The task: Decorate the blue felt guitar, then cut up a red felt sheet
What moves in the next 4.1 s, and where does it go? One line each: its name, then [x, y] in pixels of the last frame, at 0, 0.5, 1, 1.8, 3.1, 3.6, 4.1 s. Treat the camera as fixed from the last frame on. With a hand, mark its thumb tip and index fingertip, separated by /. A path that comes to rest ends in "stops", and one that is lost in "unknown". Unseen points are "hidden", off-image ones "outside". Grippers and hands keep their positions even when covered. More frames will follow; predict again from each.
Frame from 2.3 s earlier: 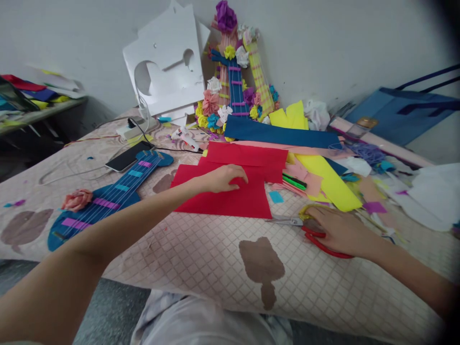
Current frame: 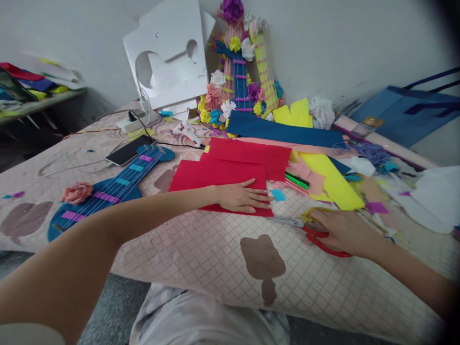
red and yellow handled scissors: [306, 227] [303, 227] [303, 227] [297, 227] [290, 226] [284, 225] [283, 225]
left hand: [254, 212]/[273, 210] [253, 212]/[272, 211] [253, 212]/[271, 209] [250, 210]/[268, 207] [247, 203]/[265, 200] [244, 205]/[261, 201] [241, 201]/[258, 197]
right hand: [312, 230]/[316, 226] [307, 228]/[310, 224] [306, 231]/[310, 225] [299, 232]/[303, 225] [292, 230]/[293, 225] [284, 230]/[286, 223] [282, 229]/[283, 221]

